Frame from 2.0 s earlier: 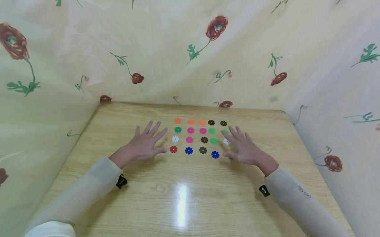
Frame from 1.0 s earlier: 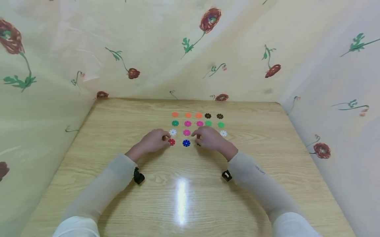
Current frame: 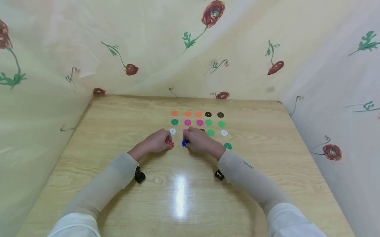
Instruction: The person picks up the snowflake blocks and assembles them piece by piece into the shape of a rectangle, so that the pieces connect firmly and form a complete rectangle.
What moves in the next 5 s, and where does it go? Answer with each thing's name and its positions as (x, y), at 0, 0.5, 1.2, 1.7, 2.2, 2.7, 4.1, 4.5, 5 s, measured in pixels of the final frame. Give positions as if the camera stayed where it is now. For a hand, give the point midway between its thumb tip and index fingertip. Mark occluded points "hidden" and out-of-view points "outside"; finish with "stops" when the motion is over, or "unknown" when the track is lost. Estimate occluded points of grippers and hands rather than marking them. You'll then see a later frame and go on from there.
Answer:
red snowflake block: (170, 143) (173, 141) (179, 139) (180, 139) (180, 137) (180, 138) (180, 140) (181, 140) (184, 144)
blue snowflake block: (185, 142) (183, 141) (186, 136) (186, 136) (185, 135) (185, 135) (185, 138) stops
brown snowflake block: (200, 142) (200, 142) (200, 142) (200, 142) (200, 142) (200, 142) (191, 138) stops
left hand: (178, 145) (179, 140) (185, 136) (186, 137) (185, 135) (186, 134) (187, 137) (187, 137) (190, 141)
right hand: (191, 143) (189, 143) (191, 138) (191, 138) (201, 134) (205, 143) (197, 136) stops

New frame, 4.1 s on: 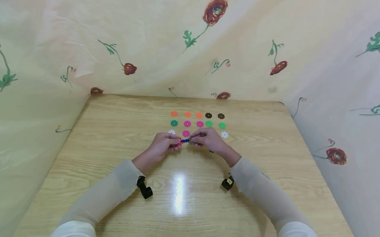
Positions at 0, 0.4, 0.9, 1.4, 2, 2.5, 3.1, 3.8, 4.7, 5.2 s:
red snowflake block: (180, 143) (181, 143) (184, 146) (187, 150) (188, 157) (188, 158) (189, 158) (187, 159) stops
blue snowflake block: (185, 141) (186, 140) (188, 142) (189, 145) (190, 150) (189, 151) (189, 152) (188, 153) stops
brown snowflake block: (191, 140) (192, 140) (192, 139) (191, 140) (191, 145) (191, 145) (191, 146) stops
blue snowflake block: (213, 149) (213, 149) (213, 149) (213, 149) (213, 149) (213, 149) (210, 148) (194, 141) (190, 143) (188, 141)
left hand: (187, 140) (187, 139) (190, 143) (194, 151) (195, 143) (196, 146) (196, 146) stops
right hand: (198, 139) (198, 138) (198, 136) (199, 136) (198, 141) (211, 143) (217, 148) (200, 141) (196, 141) (217, 129)

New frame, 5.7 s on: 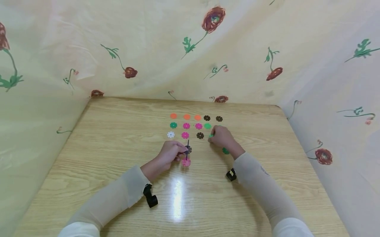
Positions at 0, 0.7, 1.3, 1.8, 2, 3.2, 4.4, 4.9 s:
red snowflake block: (186, 162) (188, 166) (188, 166) (185, 166) (184, 166) (184, 171) (185, 175) (184, 176)
blue snowflake block: (187, 156) (188, 159) (188, 159) (186, 160) (185, 160) (186, 164) (186, 168) (185, 168)
brown snowflake block: (189, 149) (190, 152) (190, 153) (188, 154) (187, 154) (187, 158) (187, 161) (186, 162)
blue snowflake block: (188, 144) (190, 146) (190, 147) (188, 148) (188, 149) (187, 152) (188, 155) (187, 156)
light green snowflake block: (211, 137) (194, 139) (191, 141) (189, 142) (190, 143) (188, 145) (190, 150) (190, 151)
right hand: (216, 138) (200, 136) (197, 138) (196, 139) (196, 140) (195, 142) (206, 134) (202, 139)

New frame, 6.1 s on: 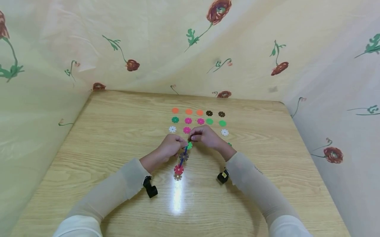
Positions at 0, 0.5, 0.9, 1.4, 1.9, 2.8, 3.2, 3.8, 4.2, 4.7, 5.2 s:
red snowflake block: (179, 170) (178, 171) (180, 172) (183, 172) (184, 170) (185, 170) (188, 172) (185, 175) (184, 175) stops
blue snowflake block: (182, 163) (180, 164) (182, 164) (184, 165) (185, 163) (185, 162) (189, 165) (187, 168) (186, 168) stops
white snowflake block: (225, 132) (225, 132) (225, 132) (225, 132) (225, 132) (218, 133) (198, 132) (193, 135) (193, 136) (191, 139) (191, 139)
right hand: (196, 138) (194, 139) (194, 140) (220, 128) (233, 131) (226, 134) (205, 130) (199, 132) (199, 134) (198, 136) (197, 137)

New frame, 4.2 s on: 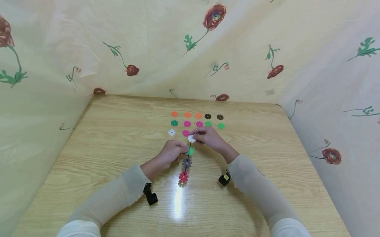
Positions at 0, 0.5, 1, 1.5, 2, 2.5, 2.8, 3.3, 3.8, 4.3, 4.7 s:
red snowflake block: (183, 177) (180, 178) (182, 179) (188, 183) (189, 184) (191, 184) (190, 185) (192, 185) (192, 185) (190, 186) (187, 186)
blue snowflake block: (185, 170) (182, 171) (184, 172) (188, 175) (189, 176) (191, 176) (190, 177) (191, 176) (192, 177) (190, 178) (188, 178)
brown snowflake block: (187, 163) (184, 164) (186, 165) (188, 167) (189, 169) (190, 168) (190, 169) (190, 169) (191, 170) stops
blue snowflake block: (188, 157) (186, 158) (187, 159) (188, 161) (190, 162) (190, 162) (190, 163) (190, 162) (191, 164) stops
dark green snowflake block: (227, 147) (227, 147) (227, 147) (227, 147) (227, 147) (225, 146) (205, 142) (197, 144) stops
right hand: (197, 136) (197, 138) (196, 139) (196, 139) (221, 137) (229, 147) (211, 143) (203, 146) stops

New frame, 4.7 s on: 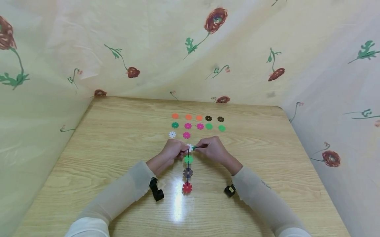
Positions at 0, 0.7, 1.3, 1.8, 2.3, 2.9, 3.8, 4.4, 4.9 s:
light green snowflake block: (209, 126) (209, 126) (209, 126) (209, 126) (209, 126) (204, 141) (200, 147) stops
right hand: (201, 150) (200, 148) (199, 149) (205, 144) (214, 128) (210, 140) (207, 146) stops

